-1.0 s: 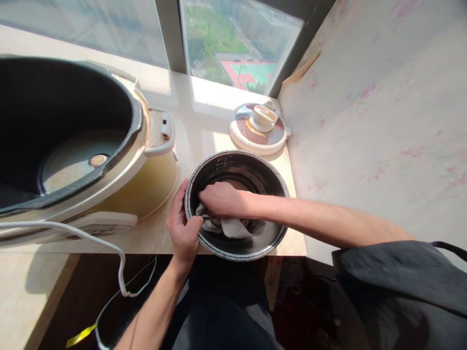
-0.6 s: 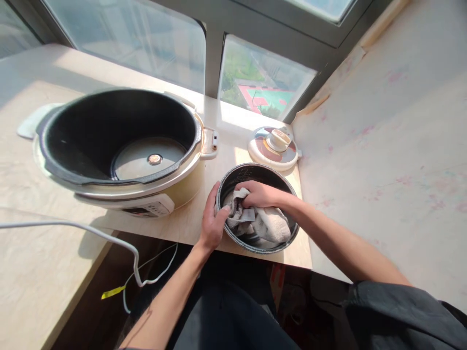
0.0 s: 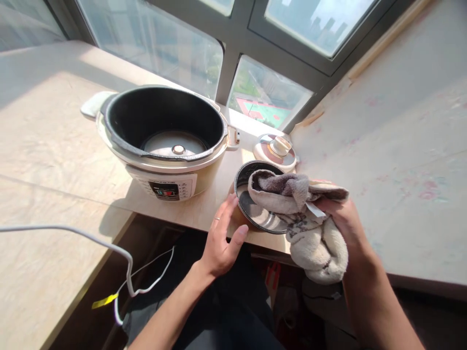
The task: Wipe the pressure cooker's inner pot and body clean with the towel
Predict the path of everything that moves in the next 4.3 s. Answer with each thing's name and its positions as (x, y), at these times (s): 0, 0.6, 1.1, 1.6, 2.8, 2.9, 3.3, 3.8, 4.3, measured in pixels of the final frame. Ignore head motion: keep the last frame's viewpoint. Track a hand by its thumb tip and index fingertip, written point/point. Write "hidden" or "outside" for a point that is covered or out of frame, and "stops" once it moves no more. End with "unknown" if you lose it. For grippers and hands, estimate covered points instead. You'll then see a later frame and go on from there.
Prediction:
beige and grey towel: (305, 219) (199, 282) (208, 238) (215, 221) (220, 213) (221, 209) (232, 202) (234, 214) (227, 210)
black-lined inner pot: (259, 198) (259, 198) (262, 197) (263, 199) (279, 218) (283, 223) (292, 231) (291, 230) (279, 213)
left hand: (244, 230)/(238, 198) (224, 267)/(215, 232) (221, 230)/(214, 220) (228, 215)/(219, 208) (231, 215)/(228, 212) (233, 211)/(232, 209) (243, 199)/(244, 201) (250, 216)/(246, 213) (242, 211)/(241, 206)
right hand: (307, 199)/(306, 184) (227, 318)/(216, 255) (284, 208)/(297, 193) (292, 213)/(290, 189) (305, 238)/(305, 224) (309, 241)/(306, 226) (318, 233)/(313, 226) (315, 222)/(305, 210) (302, 196)/(294, 186)

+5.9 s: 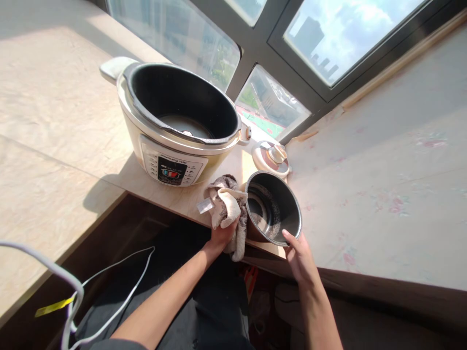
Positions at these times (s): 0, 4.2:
beige and grey towel: (226, 209) (248, 248)
black-lined inner pot: (272, 209) (294, 197)
left hand: (238, 212)/(237, 207) (252, 210)/(254, 210)
right hand: (285, 229)/(287, 219) (312, 214)/(314, 206)

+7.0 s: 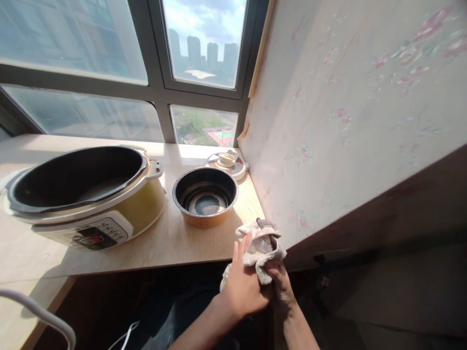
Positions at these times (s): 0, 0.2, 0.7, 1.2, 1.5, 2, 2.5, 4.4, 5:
beige and grey towel: (260, 249) (273, 241) (257, 234) (261, 228) (240, 211) (238, 187) (237, 204) hidden (197, 207)
black-lined inner pot: (206, 197) (206, 197) (205, 195) (204, 199) (200, 201) (199, 199) (200, 196) (206, 210) (202, 213)
right hand: (265, 267)/(258, 246) (277, 240)/(274, 231) (262, 225)/(264, 221) (261, 225)/(262, 218) (234, 226)/(245, 198) (233, 193)/(237, 178) (231, 184)/(231, 182) unknown

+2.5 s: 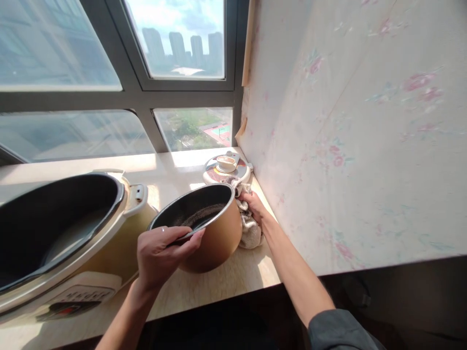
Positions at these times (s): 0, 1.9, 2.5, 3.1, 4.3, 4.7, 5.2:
beige and grey towel: (248, 222) hidden (199, 244) (225, 270) (221, 250) (292, 204) (260, 212)
black-lined inner pot: (198, 228) (210, 241) (204, 252) (208, 250) (213, 248) (210, 250) (215, 248)
left hand: (200, 229)/(192, 236) (235, 286)/(218, 294) (173, 281)/(147, 260) (175, 278)/(158, 252) (178, 273)/(173, 246) (176, 273)/(175, 247) (172, 266)/(167, 245)

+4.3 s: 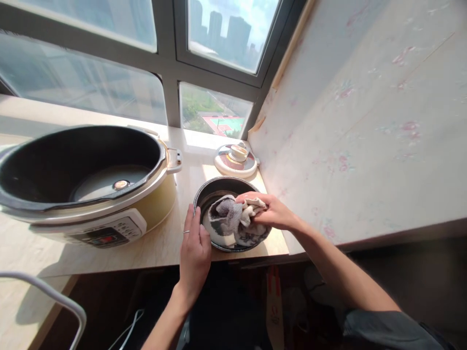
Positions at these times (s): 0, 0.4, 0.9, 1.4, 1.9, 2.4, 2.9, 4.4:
beige and grey towel: (239, 216) (299, 192) (261, 200) (274, 226) stops
black-lined inner pot: (232, 214) (230, 216) (231, 216) (232, 219) (270, 210) (244, 213) (225, 206) (226, 186)
left hand: (202, 228)/(200, 206) (202, 226)/(201, 207) (197, 222)/(190, 207) (197, 213)/(188, 202) (236, 204)/(209, 171) (208, 226)/(191, 185) (200, 208)/(190, 186) (201, 184)/(193, 173)
right hand: (251, 218)/(239, 205) (305, 187)/(308, 176) (258, 200)/(261, 189) (261, 200)/(255, 192) (304, 199)/(299, 182) (267, 199)/(271, 183) (249, 196)/(251, 184) (255, 179)/(263, 170)

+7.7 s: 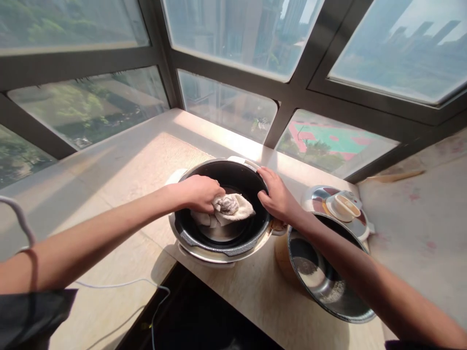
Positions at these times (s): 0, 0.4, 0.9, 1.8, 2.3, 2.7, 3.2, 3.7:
beige and grey towel: (228, 210) (231, 227) (252, 202) (213, 220) (236, 188) (254, 195) (257, 217) (203, 216)
left hand: (210, 206)/(216, 205) (220, 235)/(218, 228) (262, 205)/(259, 207) (188, 202)/(196, 200) (229, 175)/(234, 175) (251, 183)/(256, 179) (248, 220)/(257, 215) (196, 209)/(204, 216)
right hand: (260, 192)/(254, 170) (262, 192)/(254, 170) (263, 174)/(256, 174) (259, 185)/(255, 174) (258, 186)/(254, 175) (272, 172)/(266, 175) (274, 170)/(272, 181) (263, 174)/(265, 187)

